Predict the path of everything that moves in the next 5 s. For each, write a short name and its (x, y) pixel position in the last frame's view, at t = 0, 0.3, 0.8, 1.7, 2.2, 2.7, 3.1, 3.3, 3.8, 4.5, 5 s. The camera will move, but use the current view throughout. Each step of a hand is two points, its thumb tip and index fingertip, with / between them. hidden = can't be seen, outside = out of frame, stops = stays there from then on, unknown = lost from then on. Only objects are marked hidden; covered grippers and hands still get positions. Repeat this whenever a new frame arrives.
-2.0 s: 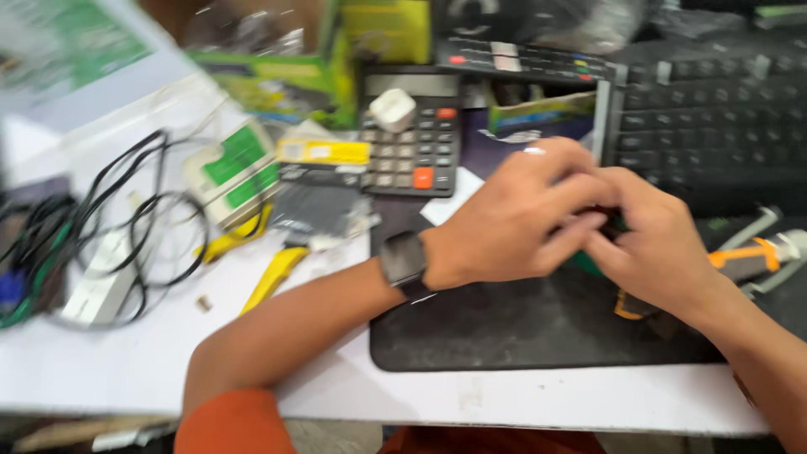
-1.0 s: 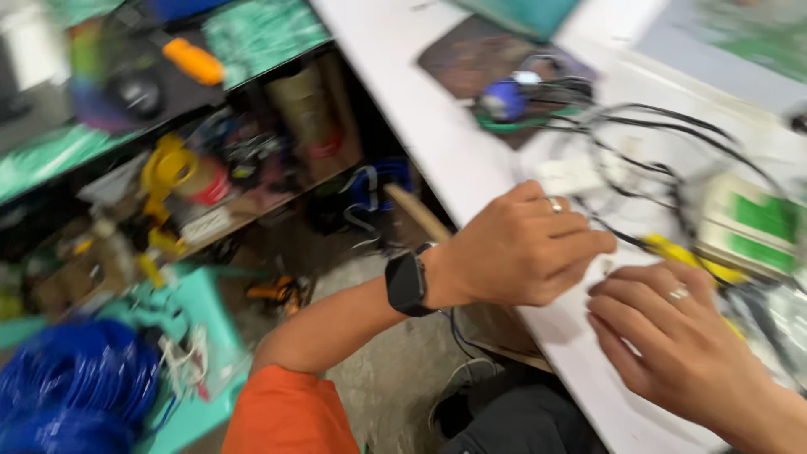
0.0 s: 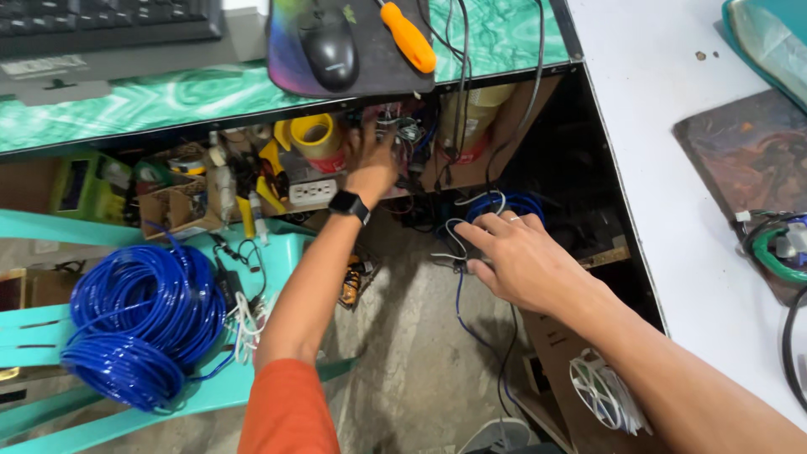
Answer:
bundle of thin multicolored wires: (398, 130) (416, 125) (403, 143) outside hidden hidden hidden hidden hidden hidden hidden
left hand: (401, 145)/(400, 110) (395, 111)/(395, 97) (380, 149)/(379, 144) outside unknown
right hand: (475, 269)/(463, 227) (495, 261)/(487, 223) (489, 246)/(487, 213) outside unknown

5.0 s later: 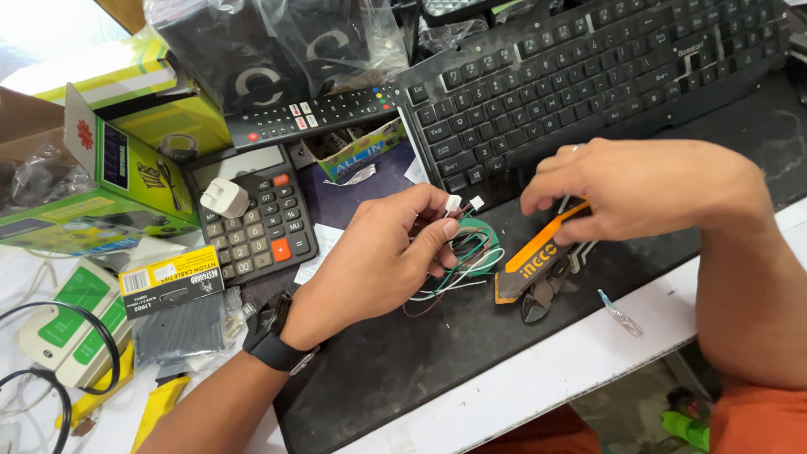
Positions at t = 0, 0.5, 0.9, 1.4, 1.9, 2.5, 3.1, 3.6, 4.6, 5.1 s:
bundle of thin multicolored wires: (454, 259) (415, 258) (399, 267) (396, 252) (377, 261) (359, 253) (334, 255) (331, 250) (352, 247) (354, 249)
orange and black utility knife: (545, 252) (525, 253) (531, 211) (506, 217) stops
black and gray cutting pliers: (550, 288) (550, 288) (550, 288) (550, 288) (517, 316) (468, 335) (375, 276) (327, 234) (306, 267) (295, 272)
left hand: (454, 222)/(457, 221) (409, 205)/(409, 202) (406, 226)/(402, 225) (394, 214)/(399, 206) (369, 210)/(373, 203) (346, 203)/(359, 198) (329, 195)/(331, 190) (326, 193)/(332, 193) (339, 194)/(334, 198) (341, 201)/(337, 203)
right hand: (555, 247)/(534, 219) (556, 258)/(519, 231) (557, 222)/(529, 189) (557, 258)/(543, 245) (580, 261)/(529, 251) (521, 282)/(494, 265) (492, 235)/(470, 215) (477, 225)/(450, 196) (460, 249)/(425, 229) (454, 251)/(426, 235)

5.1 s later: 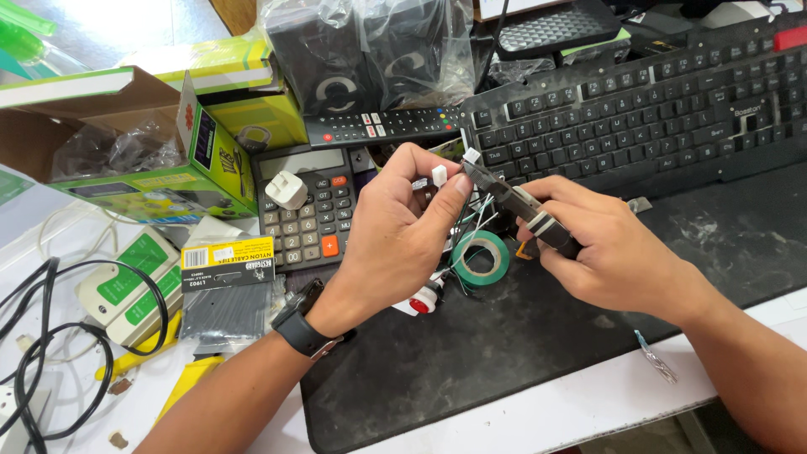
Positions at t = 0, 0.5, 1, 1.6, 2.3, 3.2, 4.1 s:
bundle of thin multicolored wires: (464, 227) (461, 240) (455, 244) (399, 200) (359, 176) (406, 226) (381, 176)
black and gray cutting pliers: (517, 202) (513, 213) (510, 232) (502, 215) (492, 216) stops
left hand: (463, 182)/(454, 185) (465, 198)/(457, 178) (468, 190)/(476, 190) (424, 140)/(435, 142) (384, 208)/(362, 141) (431, 205)/(422, 173) (431, 212)/(425, 206)
right hand: (541, 247)/(520, 228) (545, 257)/(527, 241) (527, 261)/(511, 239) (528, 256)/(508, 242) (516, 257)/(501, 248) (525, 273)/(492, 248) (524, 271)/(496, 247)

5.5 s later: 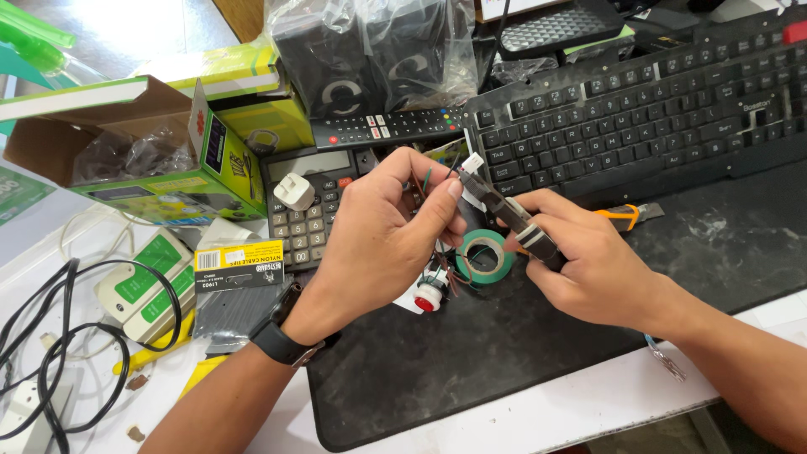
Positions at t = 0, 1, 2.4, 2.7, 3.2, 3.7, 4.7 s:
bundle of thin multicolored wires: (444, 240) (419, 258) (415, 260) (417, 266) (417, 267) (420, 266) hidden
black and gray cutting pliers: (508, 214) (492, 225) (500, 227) (501, 231) (503, 231) (503, 230) (485, 283)
left hand: (453, 189)/(450, 192) (449, 180)/(454, 192) (425, 169)/(442, 179) (426, 169)/(445, 182) (438, 176)/(454, 191) (436, 174)/(453, 189) (428, 194)/(425, 186)
right hand: (532, 262)/(518, 248) (534, 271)/(510, 251) (543, 276)/(512, 254) (541, 281)/(508, 257) (542, 276)/(510, 257) (544, 279)/(510, 259) (545, 305)/(537, 288)

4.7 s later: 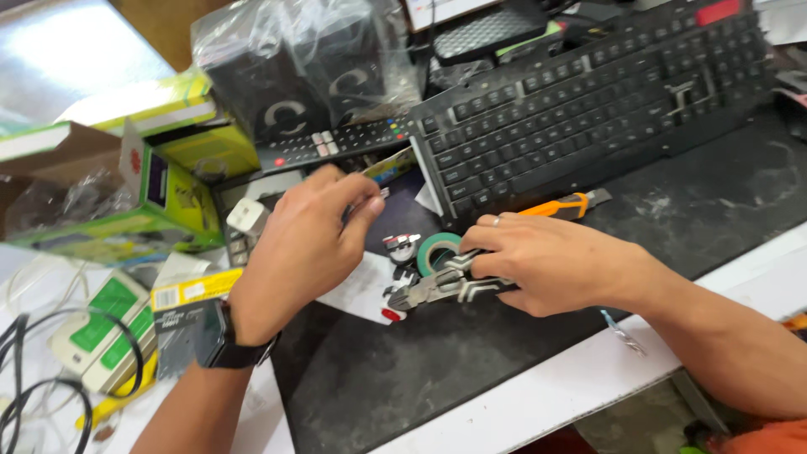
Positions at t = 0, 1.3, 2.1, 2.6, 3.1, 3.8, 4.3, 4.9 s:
black and gray cutting pliers: (448, 282) (461, 308) stops
red and white push button: (396, 306) (396, 306) (396, 306) (396, 306) (404, 373) (391, 280) (381, 328) (370, 322)
left hand: (376, 204)/(373, 195) (216, 208)/(206, 202) (95, 293)/(89, 277) (80, 315)/(76, 305) (149, 309)/(128, 330) (215, 313)/(206, 306) (259, 302)/(255, 293) (278, 193)/(280, 198)
right hand: (506, 297)/(496, 281) (462, 251)/(453, 207) (295, 337)/(285, 313) (305, 342)/(304, 320) (388, 423)/(369, 404) (373, 268)/(356, 262) (386, 355)/(357, 319) (398, 312)/(381, 273)

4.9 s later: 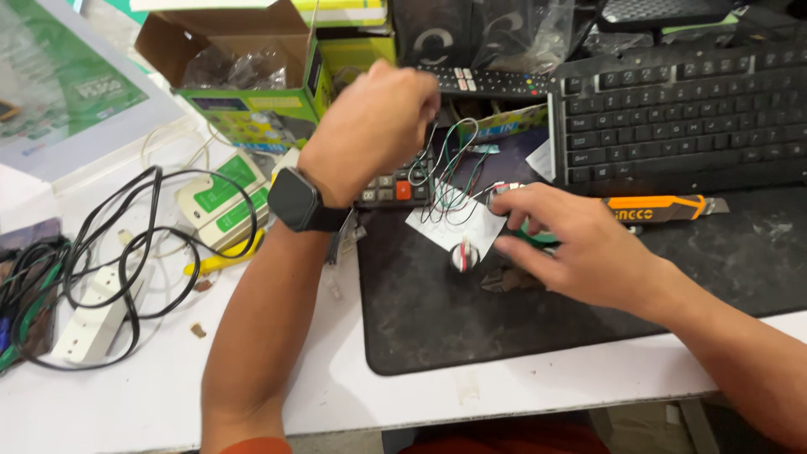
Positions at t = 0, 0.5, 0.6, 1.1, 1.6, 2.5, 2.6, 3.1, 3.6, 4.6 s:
bundle of thin multicolored wires: (445, 170) (458, 172) (462, 172) (475, 170) (433, 164) (407, 145) (405, 144) (396, 142) (418, 144) (414, 138)
single thin black wire: hidden hidden hidden hidden (580, 103) (572, 117) (574, 120) (592, 113) (580, 99) (552, 65)
left hand: (425, 110)/(422, 116) (467, 152)/(470, 140) (479, 155)/(481, 143) (545, 186)/(540, 179) (470, 119)/(468, 115) (414, 106)/(419, 105) (395, 112)/(411, 100) (402, 91)/(408, 87) (468, 107)/(462, 103) (451, 47)/(451, 39)
right hand: (504, 248)/(499, 208) (540, 192)/(542, 178) (542, 187)/(546, 175) (547, 187)/(551, 175) (680, 98)/(683, 105) outside outside outside (803, 45)/(797, 63) (673, 114)/(651, 123)

